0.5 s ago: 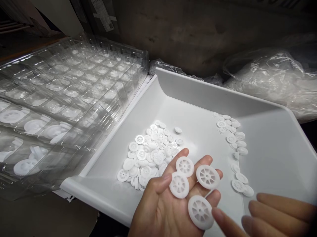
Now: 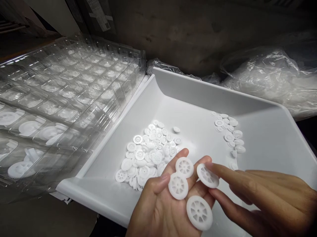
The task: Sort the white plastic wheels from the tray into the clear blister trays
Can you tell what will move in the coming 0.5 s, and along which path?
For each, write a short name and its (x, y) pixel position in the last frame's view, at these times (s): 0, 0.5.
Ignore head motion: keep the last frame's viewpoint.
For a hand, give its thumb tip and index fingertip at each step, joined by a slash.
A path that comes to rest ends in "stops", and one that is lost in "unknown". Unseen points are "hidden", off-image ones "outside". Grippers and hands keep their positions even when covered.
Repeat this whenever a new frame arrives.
left hand: (168, 168)/(184, 152) (172, 169)/(191, 153)

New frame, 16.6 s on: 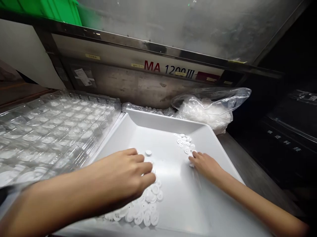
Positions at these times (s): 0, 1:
right hand: (191, 166)/(193, 163) (176, 137)/(181, 134)

